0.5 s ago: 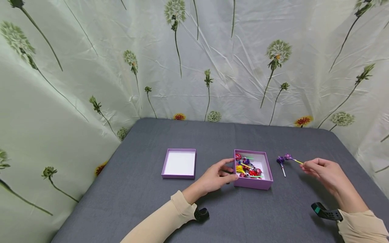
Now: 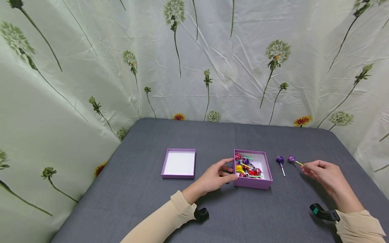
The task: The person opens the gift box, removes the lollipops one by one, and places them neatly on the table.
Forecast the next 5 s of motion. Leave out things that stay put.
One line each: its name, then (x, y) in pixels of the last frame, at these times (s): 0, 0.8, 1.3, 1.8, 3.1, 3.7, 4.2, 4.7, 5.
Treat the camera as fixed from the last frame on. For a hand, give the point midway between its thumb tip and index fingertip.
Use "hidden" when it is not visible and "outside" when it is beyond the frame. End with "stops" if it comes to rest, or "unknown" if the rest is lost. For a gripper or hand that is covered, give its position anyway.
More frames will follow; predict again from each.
purple lollipop with yellow stick: (294, 161) (292, 163) (287, 163) stops
right hand: (303, 168) (296, 175) (293, 176) (292, 176) (290, 168) (285, 161) (278, 157) (267, 154) (261, 154)

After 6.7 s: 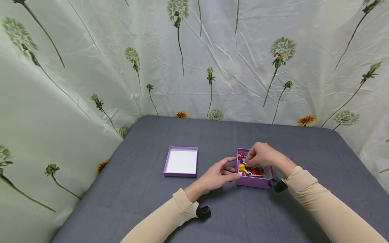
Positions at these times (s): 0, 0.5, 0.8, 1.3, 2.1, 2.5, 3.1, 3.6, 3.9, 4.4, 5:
red lollipop with yellow stick: hidden hidden (246, 162) (248, 160) (253, 160) (256, 162) (258, 159) (260, 155) (264, 152) (272, 152) (283, 152)
right hand: (246, 167) (244, 167) (245, 165) (253, 161) (261, 159) (264, 159) (267, 157) (274, 157) (278, 155) (288, 157) (299, 158)

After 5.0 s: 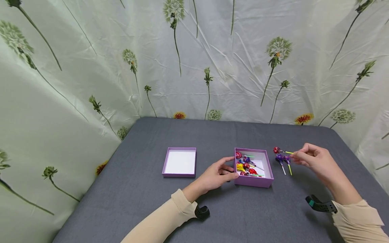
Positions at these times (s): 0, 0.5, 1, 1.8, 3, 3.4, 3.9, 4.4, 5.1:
red lollipop with yellow stick: (280, 151) (290, 151) (297, 154) (298, 159) (297, 162) stops
right hand: (296, 157) (304, 157) (308, 160) (308, 169) (302, 179) (301, 179) (302, 179) (302, 176) (297, 167)

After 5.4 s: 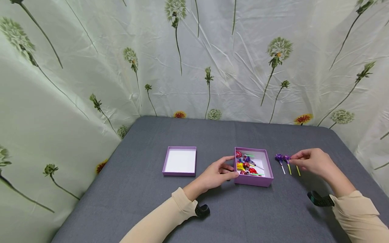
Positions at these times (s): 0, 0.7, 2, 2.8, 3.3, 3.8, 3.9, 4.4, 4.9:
right hand: (291, 162) (279, 156) (255, 157) (250, 159) (248, 161) (250, 165) stops

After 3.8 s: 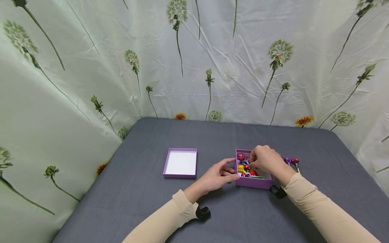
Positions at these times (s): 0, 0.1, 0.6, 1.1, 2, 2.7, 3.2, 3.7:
red lollipop with green stick: (244, 157) (243, 157) (244, 158) (244, 158) (244, 158) (249, 155) (260, 153) (276, 154)
right hand: (250, 167) (250, 167) (251, 168) (249, 169) (251, 167) (256, 165) (266, 165) (282, 166)

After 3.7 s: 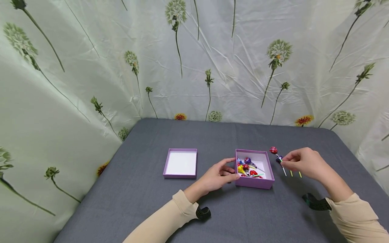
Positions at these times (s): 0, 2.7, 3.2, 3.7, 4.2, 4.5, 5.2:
red lollipop with green stick: (276, 153) hidden (304, 165) stops

